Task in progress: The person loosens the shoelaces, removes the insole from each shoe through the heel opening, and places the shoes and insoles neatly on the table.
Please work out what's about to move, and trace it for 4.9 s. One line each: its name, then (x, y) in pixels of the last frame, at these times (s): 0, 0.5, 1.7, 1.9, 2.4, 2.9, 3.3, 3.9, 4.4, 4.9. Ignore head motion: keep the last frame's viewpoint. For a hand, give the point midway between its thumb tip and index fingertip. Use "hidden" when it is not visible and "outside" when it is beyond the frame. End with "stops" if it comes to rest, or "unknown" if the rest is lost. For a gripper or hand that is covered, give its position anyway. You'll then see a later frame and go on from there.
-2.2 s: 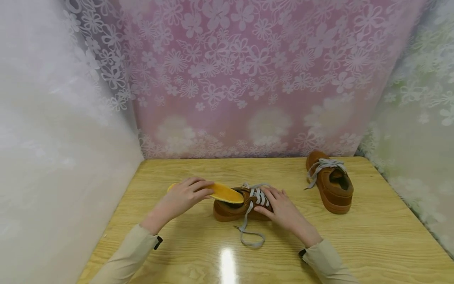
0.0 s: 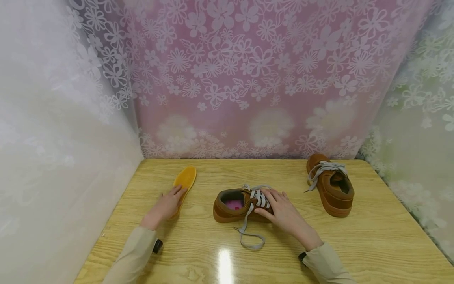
left hand: (189, 194) (205, 185) (248, 188) (248, 188) (246, 189) (242, 191) (242, 200) (238, 199) (238, 202) (241, 201)
right hand: (262, 199) (262, 198) (250, 240) (256, 238) (268, 216) (268, 209) (271, 203) (272, 200) (273, 198) (272, 194)

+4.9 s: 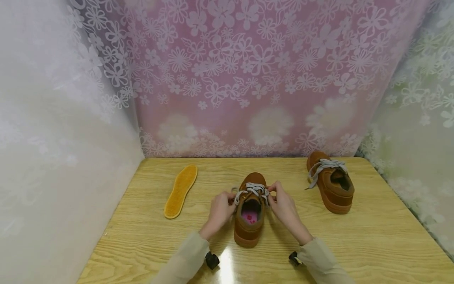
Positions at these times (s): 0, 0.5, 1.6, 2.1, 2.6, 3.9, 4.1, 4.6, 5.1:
brown shoe with pink interior: (250, 207) (251, 207) (264, 202) (281, 190) (288, 183) (290, 179) stops
left hand: (243, 199) (243, 200) (261, 197) (283, 185) (292, 183) (285, 170) (282, 167) (298, 169) (317, 184)
right hand: (273, 191) (271, 194) (280, 191) (299, 180) (305, 173) (312, 164) (318, 162) (345, 166) unknown

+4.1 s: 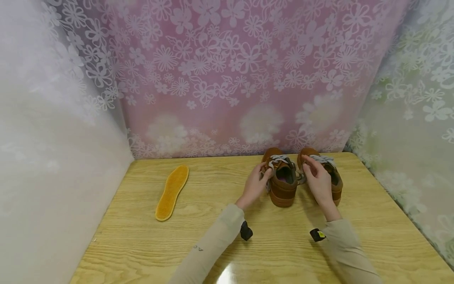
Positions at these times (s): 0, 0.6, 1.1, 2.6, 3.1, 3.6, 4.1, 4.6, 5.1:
brown shoe with yellow interior: (322, 177) (321, 177) hidden (317, 193) (314, 203) (309, 209) (302, 213) (297, 216) (294, 219)
left hand: (273, 165) (288, 167) (306, 181) (321, 205) (314, 213) (303, 213) (289, 208) (282, 206) (281, 213)
right hand: (308, 159) (334, 162) unknown

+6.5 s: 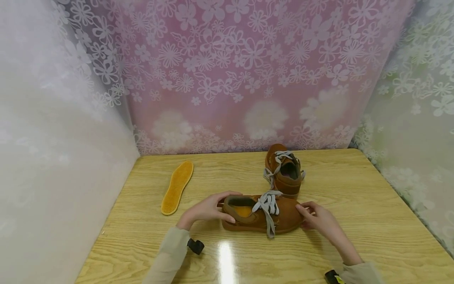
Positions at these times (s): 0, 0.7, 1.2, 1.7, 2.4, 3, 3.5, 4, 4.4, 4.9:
brown shoe with yellow interior: (261, 213) (248, 207) (242, 204) (240, 199) stops
left hand: (243, 205) (229, 200) (224, 195) (222, 192) (222, 191) (229, 181) (239, 187) (221, 173) (230, 180) (239, 187)
right hand: (301, 206) (285, 207) (279, 203) (273, 195) (254, 188) stops

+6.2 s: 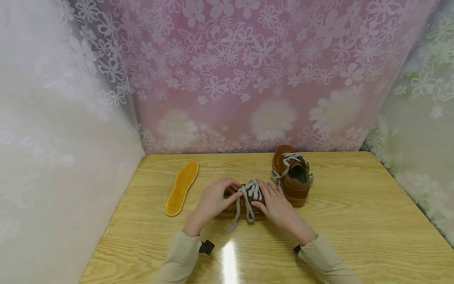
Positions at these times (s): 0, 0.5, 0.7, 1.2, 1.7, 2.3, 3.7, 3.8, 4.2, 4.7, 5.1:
left hand: (245, 190) (237, 186) (229, 183) (244, 190) (239, 180) (244, 187) (246, 176) (244, 182) (246, 183) (246, 185) (247, 189)

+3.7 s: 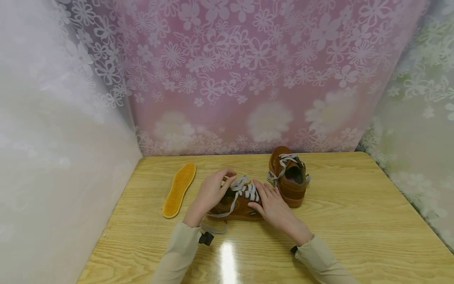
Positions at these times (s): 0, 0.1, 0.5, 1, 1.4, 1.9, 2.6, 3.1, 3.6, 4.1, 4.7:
left hand: (242, 177) (241, 183) (243, 184) (243, 186) (244, 190) (245, 189) (247, 187) (251, 191) (246, 186) (249, 190) (254, 193)

